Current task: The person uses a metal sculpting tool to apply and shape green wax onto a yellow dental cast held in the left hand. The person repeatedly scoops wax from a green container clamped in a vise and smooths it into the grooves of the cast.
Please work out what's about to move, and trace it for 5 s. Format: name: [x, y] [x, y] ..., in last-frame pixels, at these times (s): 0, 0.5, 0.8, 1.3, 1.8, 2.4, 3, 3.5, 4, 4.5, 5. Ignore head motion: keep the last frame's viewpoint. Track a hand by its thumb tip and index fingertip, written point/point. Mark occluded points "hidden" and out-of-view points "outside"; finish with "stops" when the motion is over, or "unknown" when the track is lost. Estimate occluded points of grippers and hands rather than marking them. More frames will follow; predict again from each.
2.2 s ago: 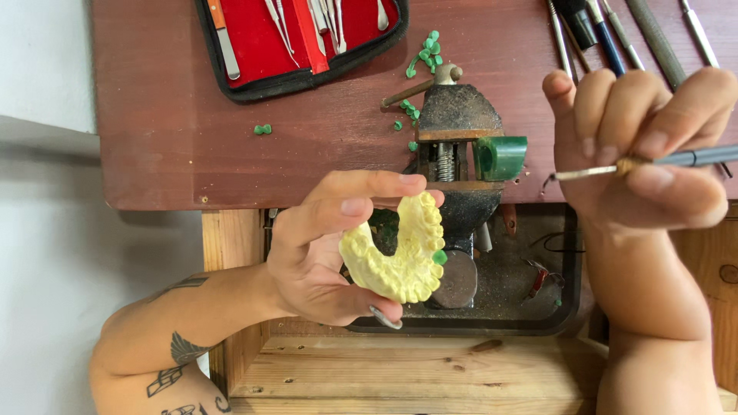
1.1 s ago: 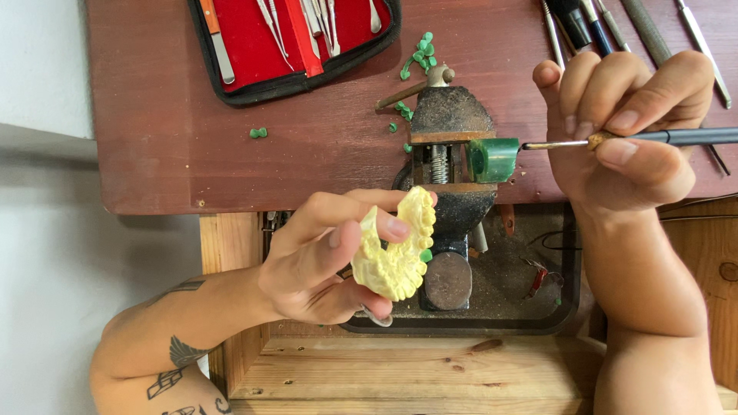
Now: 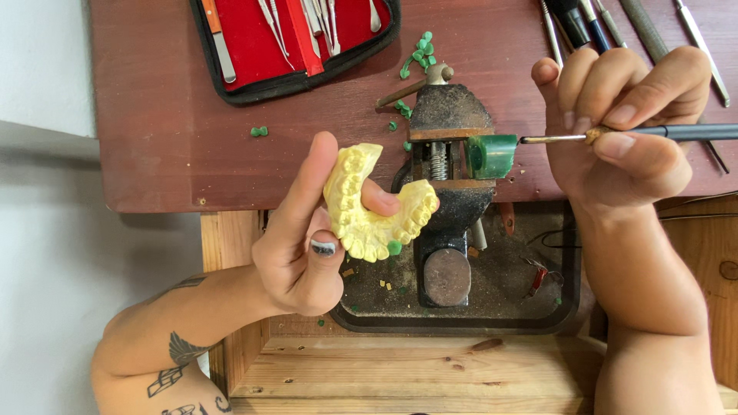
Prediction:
yellow dental cast: [371, 217] [374, 229] [371, 227] [386, 232] [404, 254] [404, 253] [405, 254] [414, 256] [413, 263] [404, 275] [391, 265]
dark-handled wax sculpting pen: [631, 136] [632, 137] [632, 136] [630, 135] [593, 234] [577, 229] [574, 224] [574, 225] [579, 221] [600, 217] [597, 219]
left hand: [327, 239]/[313, 150] [349, 276]/[305, 167] [372, 277]/[319, 189] [384, 284]/[330, 212] [429, 299]/[367, 285] [432, 300]/[362, 279] [419, 286]/[370, 286] [406, 287]/[399, 311] [372, 309]/[387, 316] [396, 320]/[339, 264] [354, 279]/[331, 251]
right hand: [607, 145]/[630, 119] [607, 146]/[633, 121] [607, 146]/[633, 121] [606, 145]/[632, 120] [558, 252]/[597, 232] [528, 238]/[557, 227] [531, 234]/[560, 222] [534, 235]/[562, 218] [546, 236]/[573, 217] [582, 242]/[599, 208] [575, 243]/[596, 212]

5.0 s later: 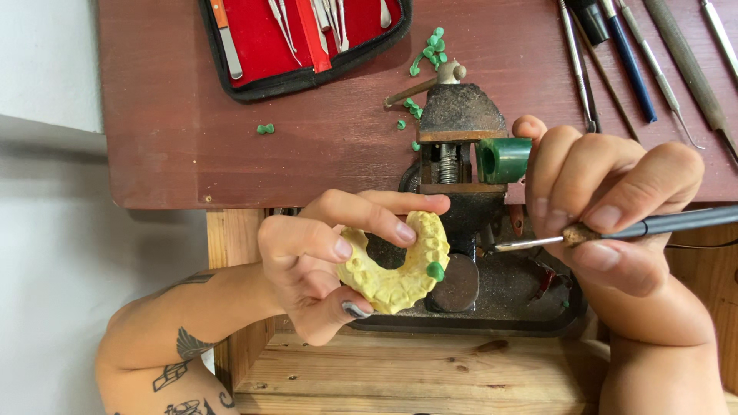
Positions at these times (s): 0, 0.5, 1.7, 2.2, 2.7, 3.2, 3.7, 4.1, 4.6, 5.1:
yellow dental cast: [398, 273] [411, 268] [429, 247] [431, 246] [430, 247] [428, 246] stops
dark-handled wax sculpting pen: [615, 229] [618, 232] [596, 242] stops
left hand: [359, 286]/[336, 258] [398, 308]/[357, 285] [418, 295]/[396, 292] [418, 297]/[397, 293] [418, 295]/[397, 294] [412, 299]/[397, 291] [400, 287]/[387, 281] stops
right hand: [591, 254]/[614, 222] [586, 259]/[611, 227] [551, 248]/[594, 234] [551, 247]/[591, 233] [553, 246]/[594, 231] [554, 243]/[596, 228] [562, 242]/[597, 221] [552, 244]/[579, 232] stops

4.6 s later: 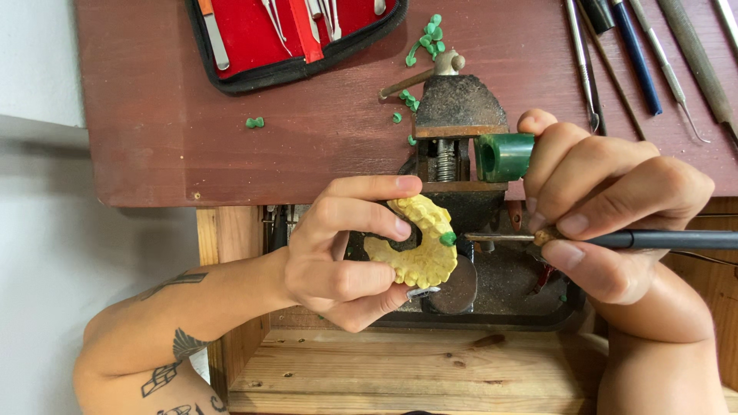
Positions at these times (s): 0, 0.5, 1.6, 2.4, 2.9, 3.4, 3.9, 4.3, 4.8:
dark-handled wax sculpting pen: [601, 239] [601, 240] [599, 237] [601, 238] [600, 238] [602, 245] [595, 252] stops
left hand: [396, 288]/[383, 282] [394, 290]/[381, 282] [399, 287]/[386, 280] [399, 284]/[383, 282] [399, 284]/[383, 279] [381, 296]/[366, 279] stops
right hand: [553, 245]/[584, 232] [553, 247]/[584, 234] [549, 243]/[580, 230] [552, 242]/[582, 233] [553, 247]/[580, 233] [552, 254]/[585, 242] [543, 268]/[574, 252] [538, 270]/[568, 254] [542, 265]/[572, 249]

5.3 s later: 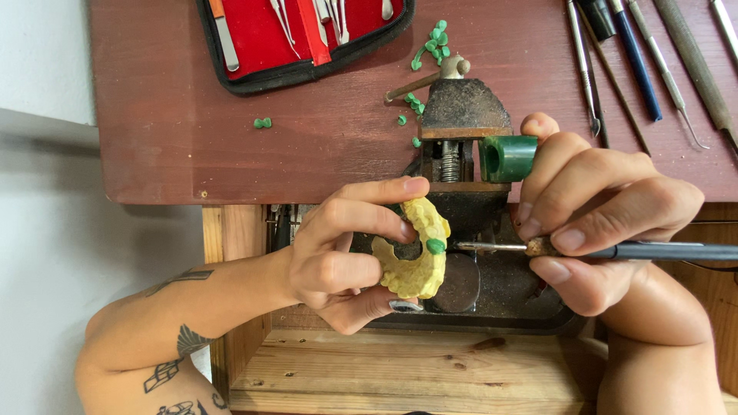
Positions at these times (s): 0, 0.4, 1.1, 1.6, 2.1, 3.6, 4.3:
yellow dental cast: [416, 255] [416, 252] [424, 267] stops
dark-handled wax sculpting pen: [596, 249] [621, 229] [614, 251] [610, 254] [609, 253] [617, 251] [616, 251]
left hand: [383, 296]/[370, 278] [392, 288]/[370, 283] [393, 275]/[380, 310] [387, 274]/[380, 310] [390, 274]/[380, 311] [386, 276]/[378, 317] [381, 277]/[380, 317]
right hand: [547, 259]/[576, 247] [585, 249]/[611, 223] [568, 267]/[594, 249] [560, 266]/[583, 254] stops

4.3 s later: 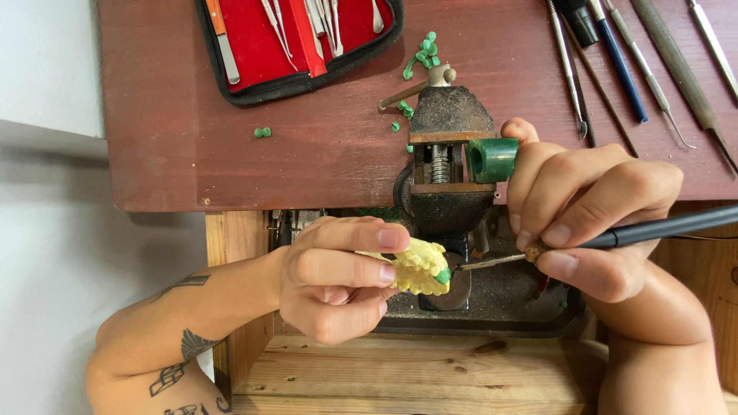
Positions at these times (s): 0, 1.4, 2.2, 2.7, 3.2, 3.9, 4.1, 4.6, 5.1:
yellow dental cast: [417, 266] [426, 281] stops
dark-handled wax sculpting pen: [596, 241] [593, 247] [590, 251] [591, 253] stops
left hand: [377, 273]/[376, 312] [397, 304]/[395, 299] [397, 299]/[392, 298] [397, 302]/[392, 298] stops
right hand: [545, 260]/[567, 243] [538, 265]/[563, 253] [536, 271]/[561, 263] [535, 277]/[558, 269] [541, 288]/[559, 275] [541, 288]/[561, 276] [538, 291]/[558, 279] [542, 292]/[562, 281] [539, 287]/[561, 276]

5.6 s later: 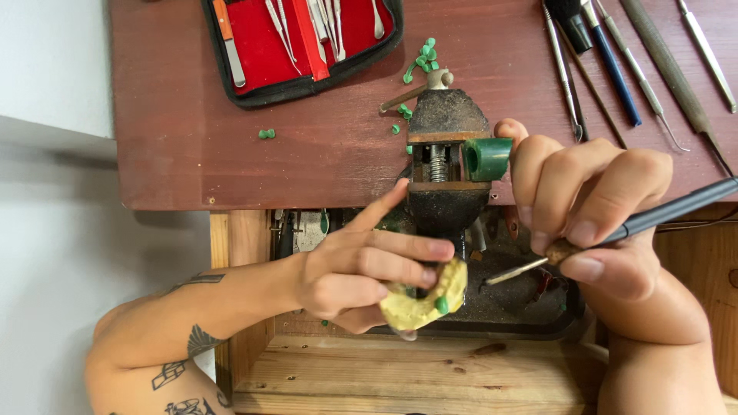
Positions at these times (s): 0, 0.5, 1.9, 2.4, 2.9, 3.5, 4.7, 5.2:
yellow dental cast: [424, 300] [412, 255] [413, 254] [412, 253] [413, 255] [412, 254] [402, 249] [370, 255]
dark-handled wax sculpting pen: [611, 232] [593, 240] [575, 245] [580, 242] [578, 245] [577, 248] [584, 242] [578, 239]
left hand: [391, 311]/[373, 302] [393, 242]/[404, 215] [392, 243]/[404, 213] [392, 244]/[404, 213] [392, 244]/[404, 213] [393, 242]/[404, 214] [378, 218]/[398, 203] [366, 298]/[395, 230]
right hand: [575, 268]/[590, 236] [538, 262]/[565, 247] [521, 256]/[543, 247] [527, 254]/[547, 242] [527, 257]/[545, 245] [524, 269]/[547, 254] [533, 268]/[565, 245] [538, 265]/[565, 239]

